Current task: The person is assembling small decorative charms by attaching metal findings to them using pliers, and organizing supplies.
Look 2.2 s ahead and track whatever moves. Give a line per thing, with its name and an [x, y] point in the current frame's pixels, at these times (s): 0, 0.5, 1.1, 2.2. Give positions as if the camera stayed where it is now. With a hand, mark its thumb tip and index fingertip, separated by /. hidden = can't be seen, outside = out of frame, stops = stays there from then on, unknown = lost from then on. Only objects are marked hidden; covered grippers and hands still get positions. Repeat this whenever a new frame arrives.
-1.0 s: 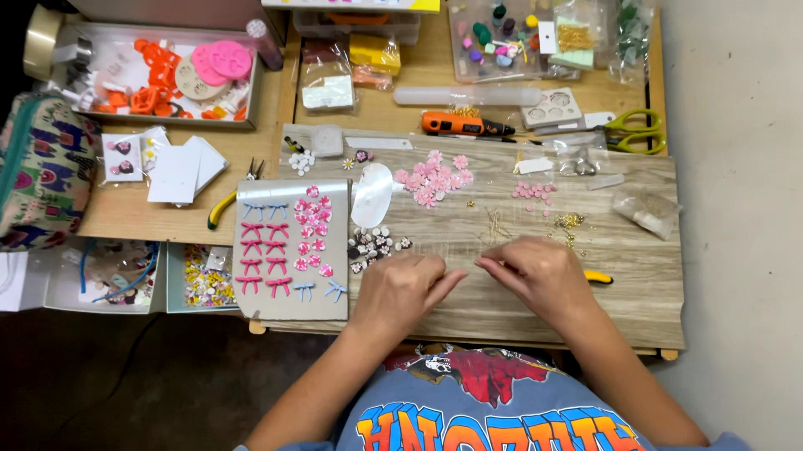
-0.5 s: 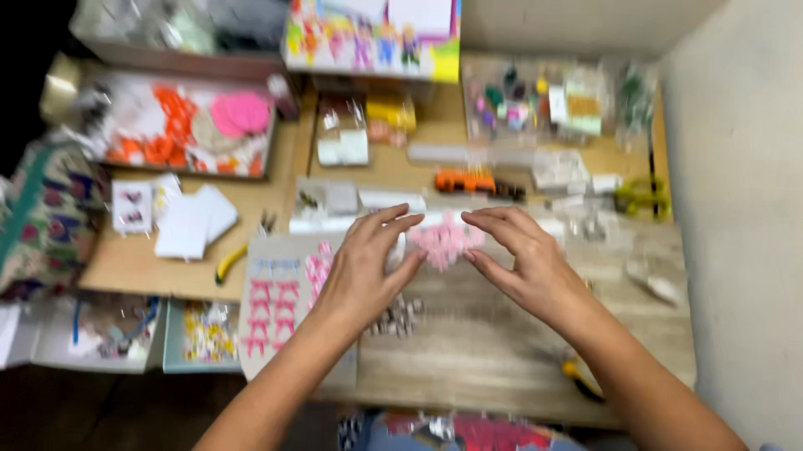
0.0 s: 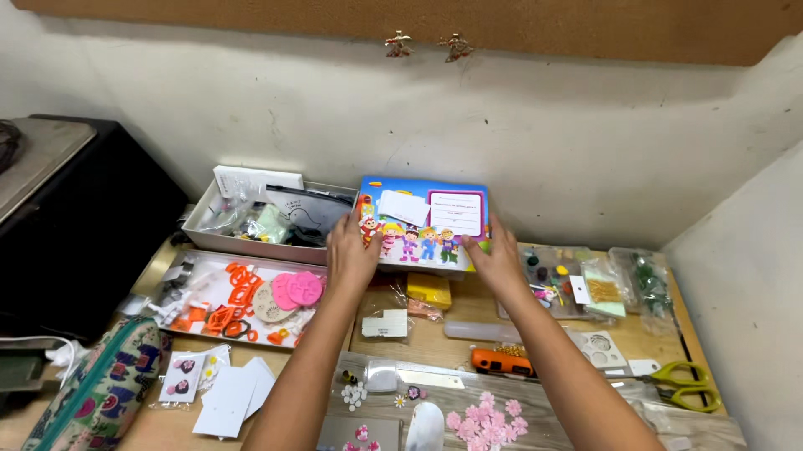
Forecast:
left hand: [380, 234]/[358, 211] [370, 214]/[358, 214] [368, 217]/[356, 210] [366, 232]/[375, 236]

